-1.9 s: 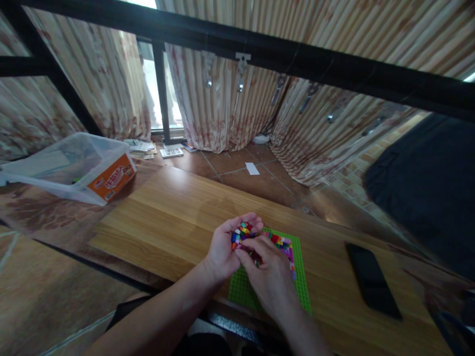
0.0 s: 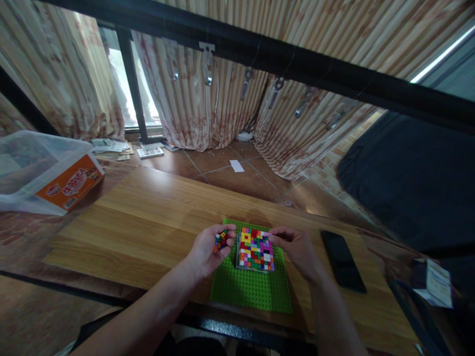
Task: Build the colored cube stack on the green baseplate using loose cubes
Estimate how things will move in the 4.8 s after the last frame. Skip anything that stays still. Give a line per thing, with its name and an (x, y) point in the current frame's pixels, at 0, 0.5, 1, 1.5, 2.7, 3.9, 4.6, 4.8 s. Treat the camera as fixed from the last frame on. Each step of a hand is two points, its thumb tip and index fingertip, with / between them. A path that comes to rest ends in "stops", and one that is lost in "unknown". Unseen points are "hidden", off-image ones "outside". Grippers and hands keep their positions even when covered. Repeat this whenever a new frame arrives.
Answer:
small purple cube: hidden hidden hidden (238, 242) (272, 238) (268, 240) hidden hidden
left hand: (229, 230)/(233, 228) (226, 222)/(235, 217) (227, 222)/(239, 219) (228, 223)/(240, 220) (221, 219)/(229, 220) (222, 221)/(230, 221) (222, 216)/(235, 218) (222, 216)/(237, 219)
right hand: (268, 236)/(267, 235) (272, 233)/(274, 229) (237, 245)/(232, 241) (240, 243)/(236, 248) (272, 239)/(269, 239) (270, 240)/(266, 235) (238, 242)/(234, 241) (229, 246)/(226, 243)

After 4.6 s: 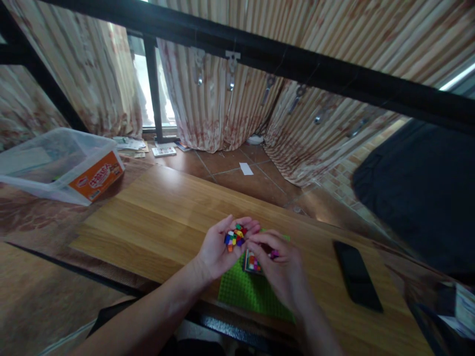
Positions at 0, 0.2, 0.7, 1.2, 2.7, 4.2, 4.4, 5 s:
small dark purple cube: hidden (239, 242) (275, 234) (277, 244) hidden (279, 243) stops
small dark purple cube: hidden hidden hidden hidden hidden (287, 231) (290, 233) (276, 241)
left hand: (234, 217)/(248, 220) (234, 217)/(250, 220) (228, 215)/(238, 217) (229, 215)/(239, 217) (231, 215)/(244, 217) (228, 213)/(242, 214) stops
right hand: (251, 244)/(246, 243) (241, 247)/(238, 244) (276, 237)/(274, 234) (278, 246)/(277, 242) (274, 237)/(273, 235) (289, 232)/(283, 229) (293, 234)/(289, 233) (277, 242)/(274, 240)

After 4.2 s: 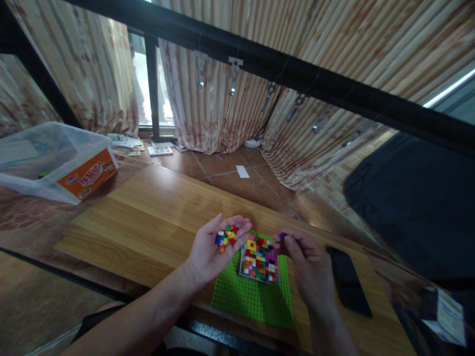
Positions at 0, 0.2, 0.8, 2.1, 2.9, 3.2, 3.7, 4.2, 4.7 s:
handful of small colored cubes: (226, 236) (227, 237) (226, 236) (231, 238) (234, 243) (235, 246) (228, 250) (233, 253) (235, 253)
small dark purple cube: (283, 236) (286, 238) (271, 246) (272, 248) hidden hidden hidden hidden hidden
small red cube: hidden hidden hidden hidden (246, 238) (247, 241) (267, 244) stops
left hand: (225, 217)/(239, 219) (224, 216)/(239, 220) (223, 215)/(240, 220) (224, 215)/(244, 220) (226, 214)/(254, 223) (228, 217)/(255, 226) (239, 235)/(244, 238) (246, 242)/(249, 244) (246, 241)/(250, 245)
right hand: (285, 237)/(279, 234) (289, 240)/(285, 238) (273, 247)/(270, 245) (283, 240)/(281, 236) (250, 245)/(247, 236) (250, 245)/(248, 242) (272, 245)/(270, 248) (269, 245)/(266, 248) (269, 246)/(266, 249)

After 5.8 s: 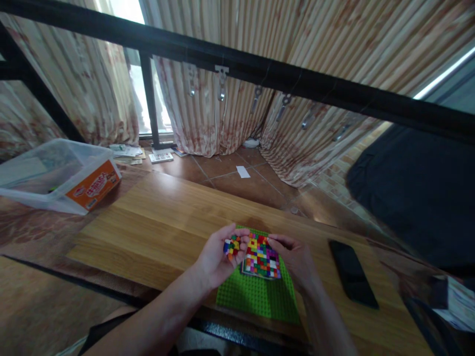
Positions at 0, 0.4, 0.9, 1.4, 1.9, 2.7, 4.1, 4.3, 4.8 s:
small red cube: hidden hidden (242, 246) (266, 241) (270, 238) (264, 241) (264, 243) hidden hidden
small yellow cube: hidden hidden hidden hidden hidden hidden (242, 240) (245, 240) (255, 241)
left hand: (237, 227)/(248, 233) (229, 218)/(251, 225) (227, 217)/(252, 224) (227, 218)/(247, 223) (229, 221)/(244, 227) (228, 221)/(242, 226) (228, 217)/(249, 223) stops
right hand: (267, 240)/(267, 239) (274, 237)/(273, 233) (245, 251)/(237, 249) (265, 245)/(264, 245) (273, 241)/(266, 240) (267, 242)/(262, 244) (272, 236)/(266, 233) (253, 243)/(251, 237) (253, 244)/(254, 242)

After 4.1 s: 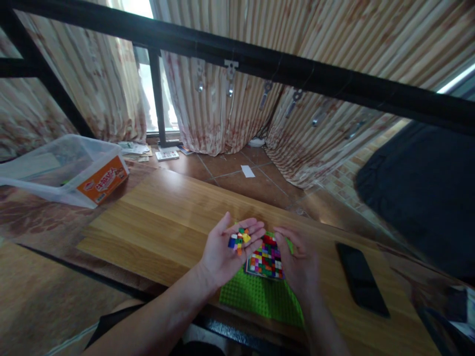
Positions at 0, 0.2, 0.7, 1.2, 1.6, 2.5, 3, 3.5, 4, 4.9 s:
handful of small colored cubes: (240, 240) (242, 241) (238, 240) (233, 237) (232, 237) (232, 236) (232, 236) (240, 240) (244, 247) (229, 240)
small yellow cube: (247, 238) (250, 239) (261, 240) (281, 233) (267, 240) (265, 238) (264, 238) hidden hidden hidden
left hand: (233, 215)/(254, 221) (232, 215)/(256, 221) (234, 215)/(255, 222) (231, 215)/(248, 220) (228, 213)/(245, 218) (229, 214)/(246, 219) (230, 214)/(247, 220) (232, 213)/(257, 220) (236, 217)/(263, 226) (231, 220)/(243, 225)
right hand: (278, 236)/(271, 232) (258, 242)/(256, 235) (258, 243)/(260, 241) (282, 237)/(279, 228) (269, 241)/(266, 239) (268, 236)/(265, 234) (265, 236)/(263, 236) (277, 237)/(272, 230) (257, 242)/(251, 232) (262, 239)/(261, 237)

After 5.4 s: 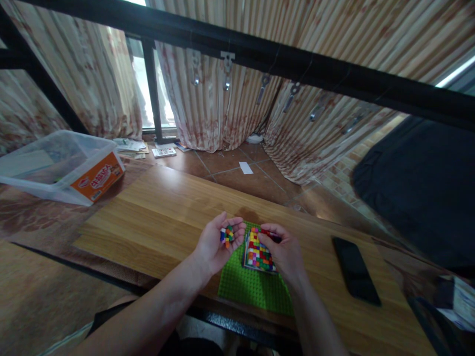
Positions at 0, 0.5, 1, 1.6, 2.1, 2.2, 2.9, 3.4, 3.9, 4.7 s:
handful of small colored cubes: (227, 235) (227, 235) (235, 235) (235, 240) (229, 240) (229, 240) (234, 247) stops
small green cube: hidden hidden (241, 228) (256, 228) (260, 230) (258, 232) (258, 232) (256, 233) stops
left hand: (228, 215)/(240, 220) (227, 213)/(241, 219) (228, 209)/(251, 216) (232, 212)/(252, 220) (231, 220)/(241, 224) (233, 221)/(242, 226) (240, 227)/(252, 233) stops
right hand: (258, 233)/(260, 228) (259, 233)/(261, 226) (254, 234)/(248, 228) (260, 231)/(252, 226) (264, 232)/(257, 230) stops

